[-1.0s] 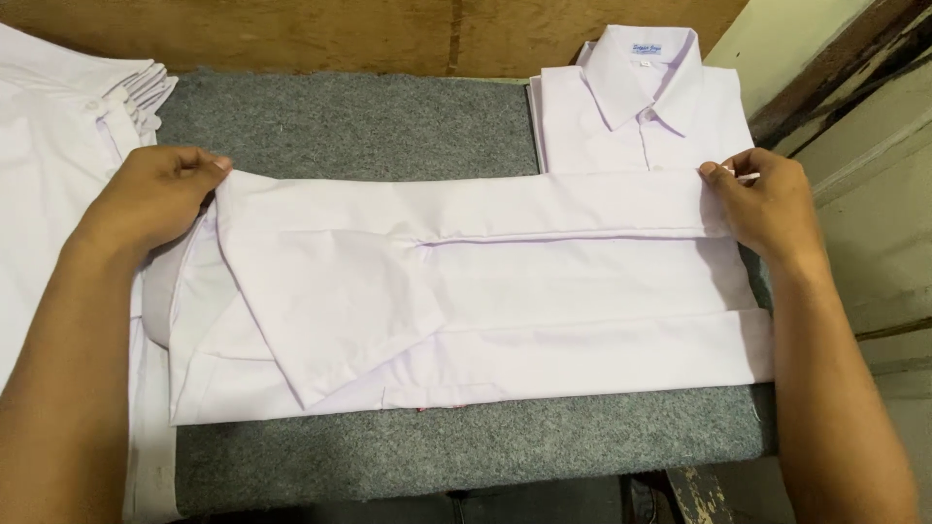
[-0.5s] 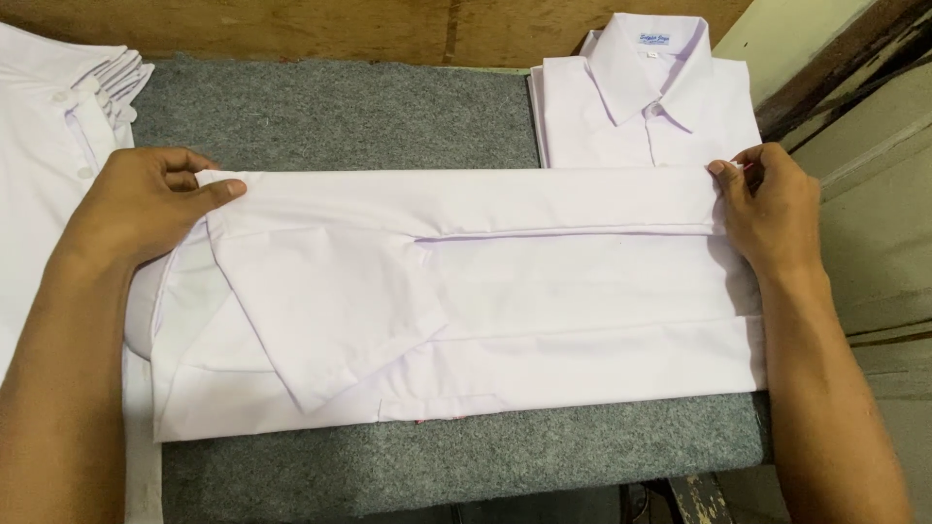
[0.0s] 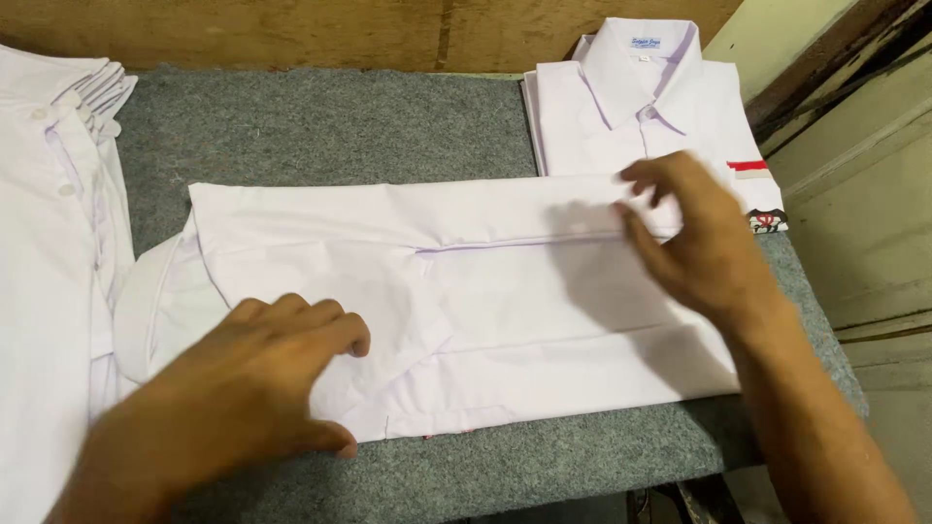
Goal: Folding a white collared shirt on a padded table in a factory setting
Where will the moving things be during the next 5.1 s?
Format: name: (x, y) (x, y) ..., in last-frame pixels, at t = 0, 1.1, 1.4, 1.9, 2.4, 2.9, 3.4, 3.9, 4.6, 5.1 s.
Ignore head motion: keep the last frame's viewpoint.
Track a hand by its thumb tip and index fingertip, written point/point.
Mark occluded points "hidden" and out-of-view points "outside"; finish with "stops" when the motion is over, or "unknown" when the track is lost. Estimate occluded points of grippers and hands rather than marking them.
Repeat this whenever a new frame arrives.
left hand: (335, 445)/(354, 360) (272, 259)/(250, 285) (282, 261)/(268, 249) (276, 263)/(270, 247) (261, 315)/(220, 267) (239, 340)/(218, 297) (180, 384)/(221, 282) (258, 312)/(265, 227) (225, 366)/(234, 301) (236, 400)/(263, 347)
right hand: (629, 214)/(620, 182) (414, 237)/(419, 219) (420, 267)/(415, 240) (426, 293)/(430, 260) (426, 271)/(430, 259) (432, 266)/(431, 257) (434, 261)/(432, 256) (416, 253)/(428, 248) (410, 343)/(395, 320) (415, 354)/(401, 336)

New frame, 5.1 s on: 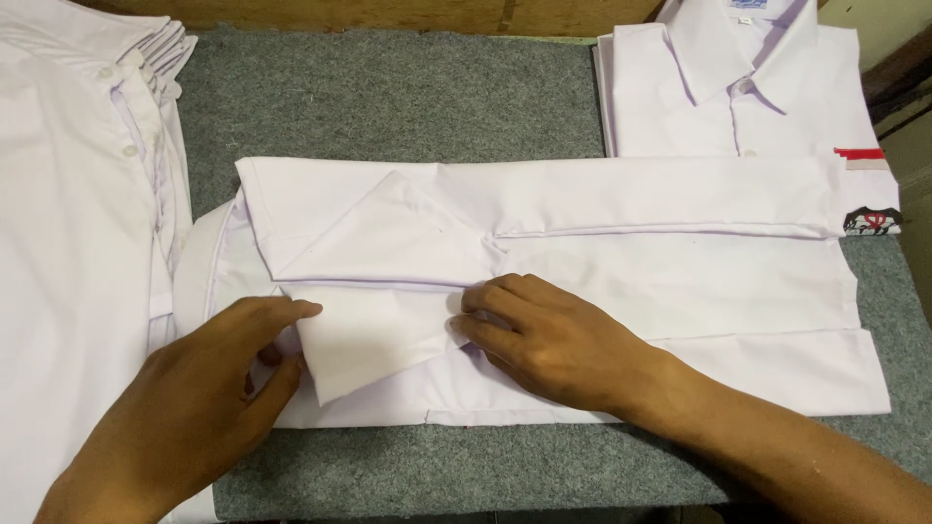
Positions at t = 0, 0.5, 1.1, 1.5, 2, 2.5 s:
left hand: (287, 370)/(314, 320) (322, 345)/(321, 275) (301, 344)/(333, 311) (307, 344)/(337, 313) (283, 347)/(325, 336) (309, 372)/(341, 327)
right hand: (465, 343)/(452, 322) (471, 345)/(457, 321) (507, 314)/(502, 300) (506, 318)/(507, 309) (501, 317)/(507, 310) (505, 324)/(498, 305)

